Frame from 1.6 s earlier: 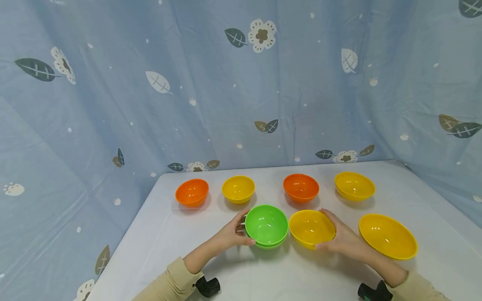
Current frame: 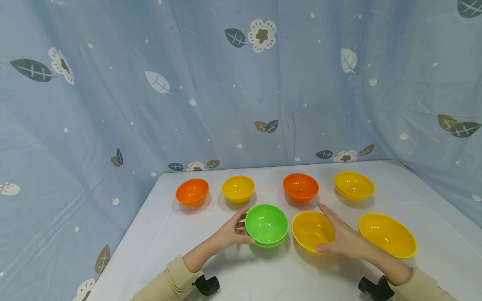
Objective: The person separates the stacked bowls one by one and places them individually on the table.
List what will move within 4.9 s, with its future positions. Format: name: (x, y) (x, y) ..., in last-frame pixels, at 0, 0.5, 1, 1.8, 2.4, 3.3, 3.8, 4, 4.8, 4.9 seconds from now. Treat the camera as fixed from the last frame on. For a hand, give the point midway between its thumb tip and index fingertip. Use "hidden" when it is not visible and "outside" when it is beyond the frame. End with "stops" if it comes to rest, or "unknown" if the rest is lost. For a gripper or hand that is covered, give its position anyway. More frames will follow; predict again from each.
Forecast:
green plastic bowl: (266, 224) (266, 224) (266, 224) (266, 224) (266, 224) (263, 220) (248, 210) (242, 209) (222, 220) (222, 222)
left hand: (250, 225) (252, 225) (252, 225) (253, 224) (256, 224) (253, 221) (238, 212) (232, 210) (213, 219) (213, 222)
right hand: (316, 227) (301, 223) (283, 225) (275, 227) (276, 227) (277, 227) (276, 229) (275, 230) (269, 232) (268, 233)

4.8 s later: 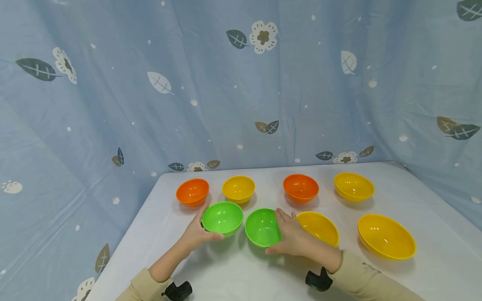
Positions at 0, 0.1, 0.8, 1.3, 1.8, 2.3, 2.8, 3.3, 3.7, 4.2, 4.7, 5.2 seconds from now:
green plastic bowl: (222, 219) (222, 222) (224, 228) (226, 229) stops
green plastic bowl: (265, 228) (265, 228) (265, 227) (268, 223) (269, 220) (269, 219) (269, 220) (269, 220) (271, 221) stops
left hand: (214, 218) (213, 221) (213, 231) (215, 232) (216, 235) (219, 225) (232, 216) (251, 217) (261, 216) (266, 222) stops
right hand: (269, 232) (268, 232) (266, 230) (269, 226) (270, 224) (271, 223) (274, 223) (279, 224) (282, 223) (285, 226) (287, 227) (289, 221)

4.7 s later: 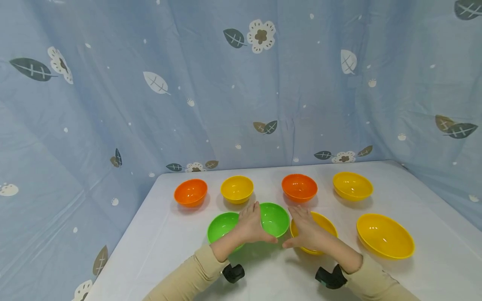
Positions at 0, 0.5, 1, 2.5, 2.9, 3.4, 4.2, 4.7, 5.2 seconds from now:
green plastic bowl: (270, 221) (271, 218) (268, 208) (203, 209) (192, 216) (184, 223) (180, 229) stops
left hand: (266, 222) (266, 220) (262, 209) (196, 212) (186, 219) (175, 227) (170, 236) (169, 235) (187, 218)
right hand: (286, 228) (288, 222) (297, 219) (329, 210) stops

